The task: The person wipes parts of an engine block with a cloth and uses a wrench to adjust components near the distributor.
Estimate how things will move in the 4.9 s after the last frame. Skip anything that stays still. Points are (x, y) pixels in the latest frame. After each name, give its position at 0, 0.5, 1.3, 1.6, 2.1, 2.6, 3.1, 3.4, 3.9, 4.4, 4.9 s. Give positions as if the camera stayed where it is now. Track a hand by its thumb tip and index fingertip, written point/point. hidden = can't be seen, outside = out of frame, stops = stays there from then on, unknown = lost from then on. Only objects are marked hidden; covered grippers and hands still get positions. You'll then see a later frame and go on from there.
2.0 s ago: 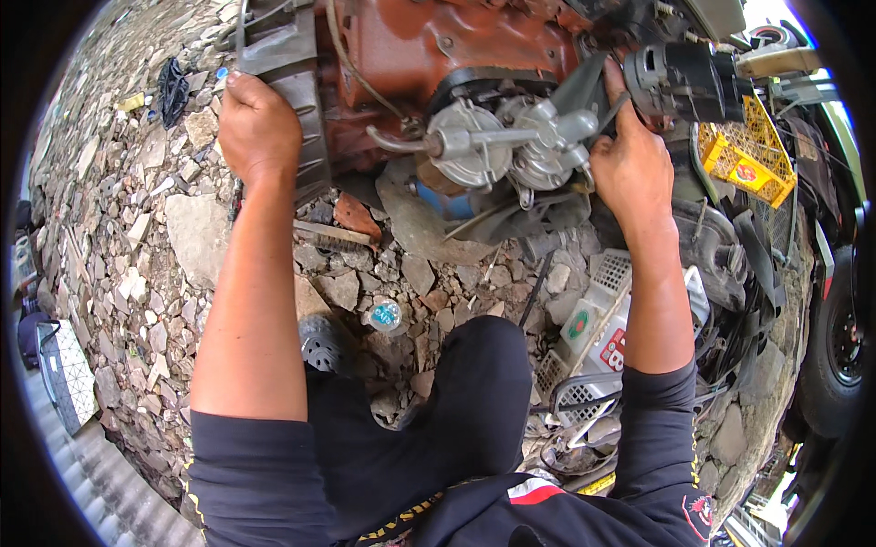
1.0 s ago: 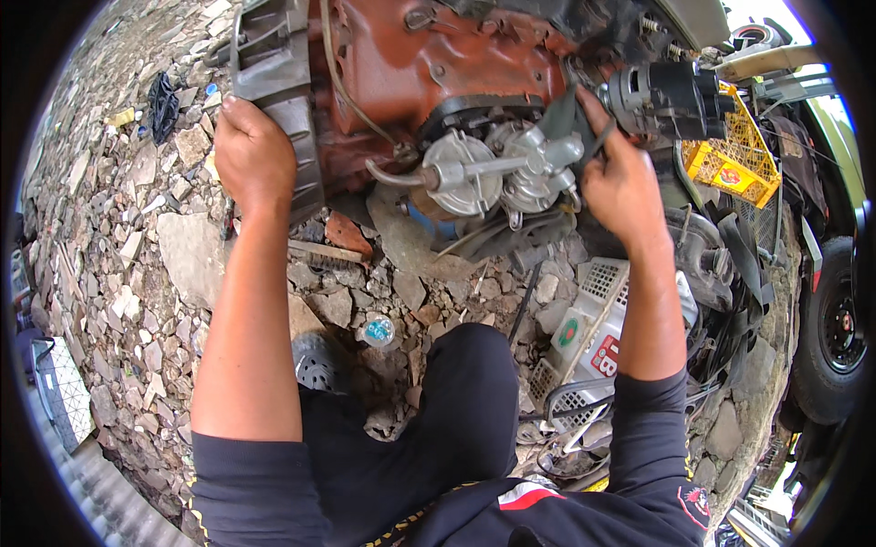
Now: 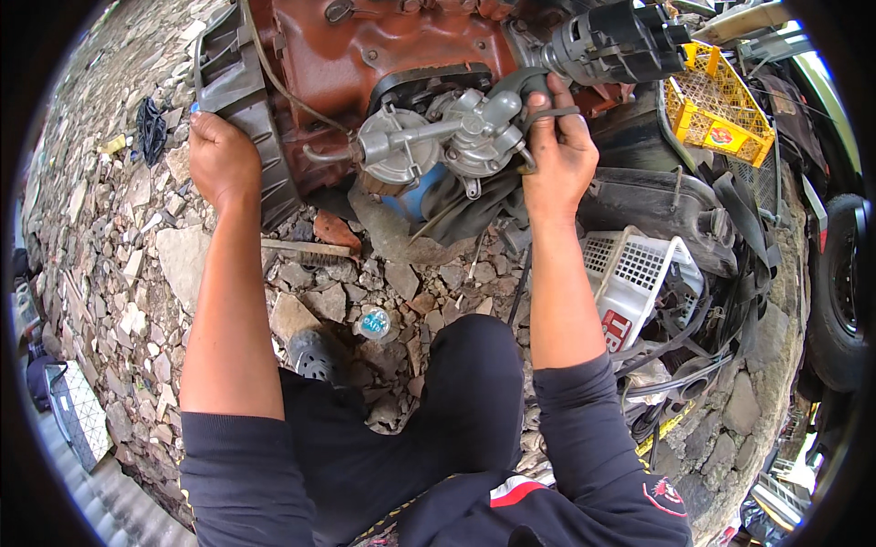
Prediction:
dark grey-green cloth: (520, 93) (529, 110) (530, 112) (535, 122) (523, 109) (531, 101) (546, 82) (564, 75) (560, 90) (546, 183) (576, 188)
left hand: (196, 110)/(207, 119) (194, 113)/(203, 122) (193, 116)/(200, 124) (193, 114)/(202, 124) (195, 114)/(203, 123) (197, 113)/(206, 124) (195, 111)/(212, 120) (197, 111)/(216, 121) (197, 111)/(216, 121) (199, 124)/(200, 127) (424, 317)/(405, 283)
right hand: (533, 104)/(560, 79) (533, 122)/(541, 120) (561, 69)/(607, 55) (572, 80)/(604, 51) (548, 64)/(610, 44) (558, 71)/(600, 48) (560, 71)/(578, 54) (578, 64)/(613, 51) (565, 75)/(592, 54) (605, 144)/(618, 116) (628, 195)/(635, 199)

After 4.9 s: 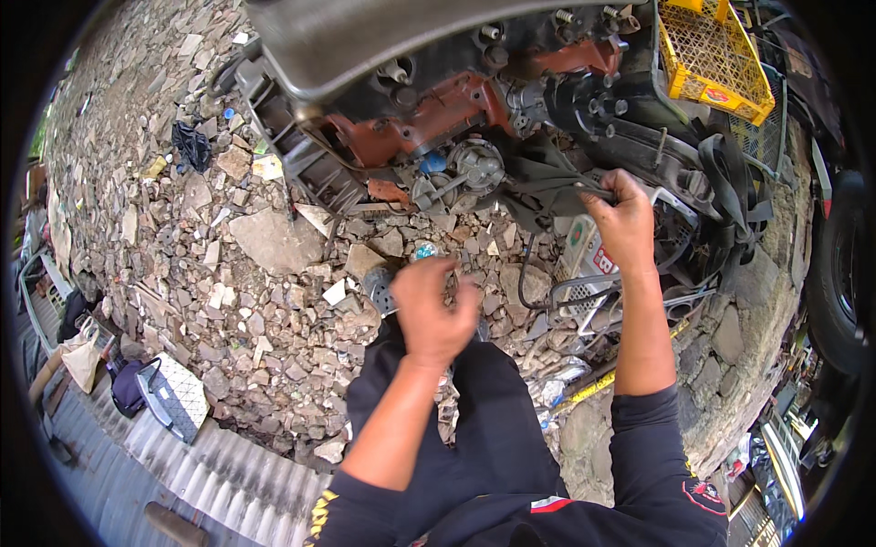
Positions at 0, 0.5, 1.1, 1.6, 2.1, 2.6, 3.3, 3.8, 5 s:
dark grey-green cloth: (550, 185) (543, 195) (564, 199) (544, 207) (533, 227) (563, 196) (510, 132) (504, 113) (516, 101)
left hand: (459, 277)/(449, 261) (523, 252)/(513, 234) (521, 263)/(517, 250) (558, 261)/(543, 242) (571, 288)/(555, 280) (551, 178)/(556, 183) (483, 121)/(470, 132) (488, 106)/(485, 124) (515, 110)/(512, 109)
right hand: (586, 191)/(594, 190) (588, 221)/(590, 213) (632, 204)/(630, 203) (591, 231)/(585, 228) (555, 159)/(552, 147) (588, 203)/(573, 201) (595, 117)/(582, 98) (555, 90)/(548, 77) (561, 95)/(529, 81)

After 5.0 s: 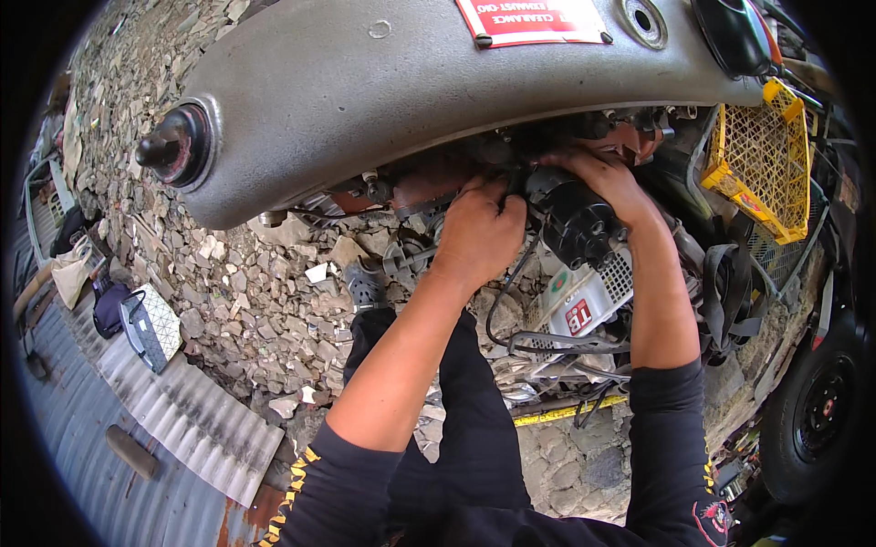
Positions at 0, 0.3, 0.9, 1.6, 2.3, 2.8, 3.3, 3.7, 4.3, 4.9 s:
dark grey-green cloth: (520, 178) (521, 167) (514, 168) (508, 223) (503, 238) (504, 255) (538, 276) (510, 290) (543, 247) (494, 231)
left hand: (511, 196)/(513, 185) (523, 190)/(521, 183) (514, 176)/(517, 180) (489, 197)/(506, 203) (489, 184)/(511, 190) (493, 208)/(494, 218) (561, 317)/(552, 302) (490, 341)/(491, 329) (454, 322)/(455, 298) (411, 293)/(416, 272)
right hand: (573, 180)/(545, 155) (588, 188)/(562, 167) (587, 184)/(557, 177) (579, 164)/(551, 161) (540, 231)/(515, 220) (531, 229)/(514, 233) (569, 283)/(553, 274) (599, 303)/(585, 282) (592, 249)/(579, 232) (514, 209)/(502, 180)

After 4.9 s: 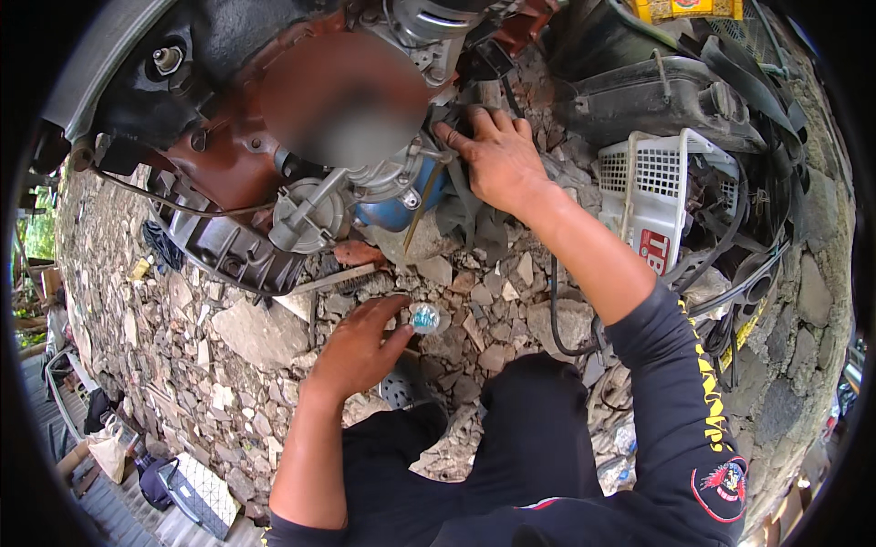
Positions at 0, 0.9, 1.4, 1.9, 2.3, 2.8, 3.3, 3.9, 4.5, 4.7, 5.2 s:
dark grey-green cloth: (472, 191) (474, 177) (469, 177) (508, 151) (473, 159) (476, 179) (462, 108) (465, 144) (482, 165) (479, 163) (473, 161)
left hand: (408, 328)/(404, 299) (345, 355)/(328, 321) (350, 352)/(334, 319) (329, 364)/(312, 332) (278, 320)/(264, 296) (237, 240)/(210, 238) (259, 236)/(209, 245) (173, 259)/(177, 253) (197, 265)/(218, 264) (198, 268)/(215, 263) (203, 256)/(214, 256)
right hand: (476, 148)/(438, 123) (447, 116)/(454, 104) (462, 102)/(466, 103) (549, 70)/(546, 74) (463, 112)/(475, 104) (468, 114)/(480, 95) (453, 111)/(464, 94) (452, 154)/(460, 138) (446, 86)/(438, 61) (447, 80)/(444, 73) (450, 97)/(442, 69)

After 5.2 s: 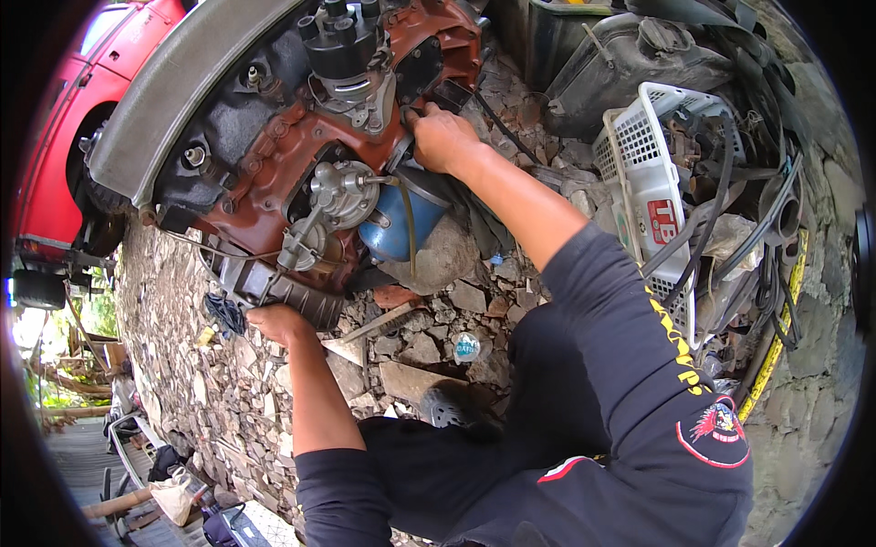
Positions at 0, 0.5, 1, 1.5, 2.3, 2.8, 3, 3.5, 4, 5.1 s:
dark grey-green cloth: (463, 191) (419, 175) (410, 156) (432, 159) (432, 208) (437, 212) (439, 213) (431, 201) (442, 235) (442, 235)
right hand: (424, 143)/(414, 122) (424, 164)/(402, 138) (403, 116)/(406, 101) (416, 102)/(421, 90) (435, 136)/(379, 138) (436, 144)/(373, 142) (434, 143)/(370, 142) (432, 126)/(408, 115) (364, 34)/outside (272, 47)/outside

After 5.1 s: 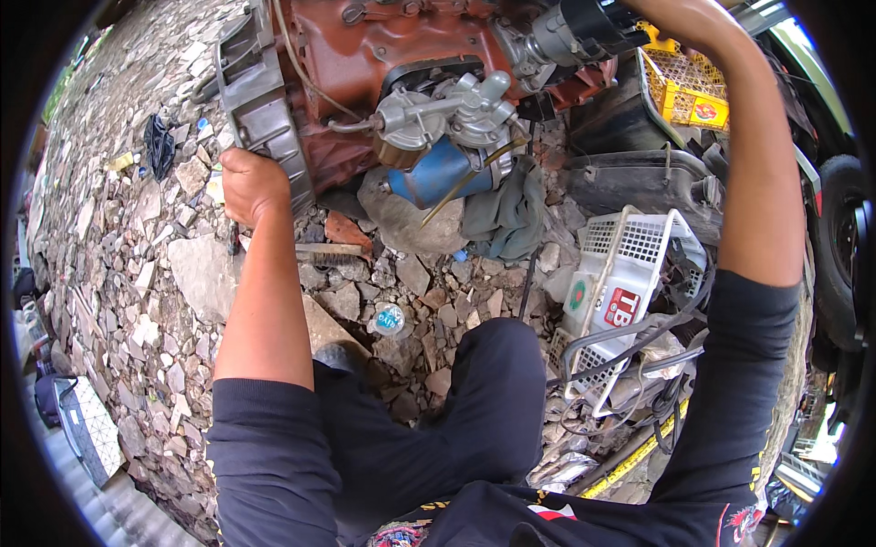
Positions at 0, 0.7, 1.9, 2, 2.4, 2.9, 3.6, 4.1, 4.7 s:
dark grey-green cloth: (504, 212) (504, 212) (503, 217) (515, 210) (531, 193) (517, 180) (559, 156) (553, 143) (542, 140)
right hand: outside outside (523, 187)/(539, 175) (549, 169)/(554, 164) (538, 77)/(543, 29) (515, 59)/(529, 23) (637, 111)/(612, 94) (593, 48)/(578, 30) (559, 77)/(558, 64)

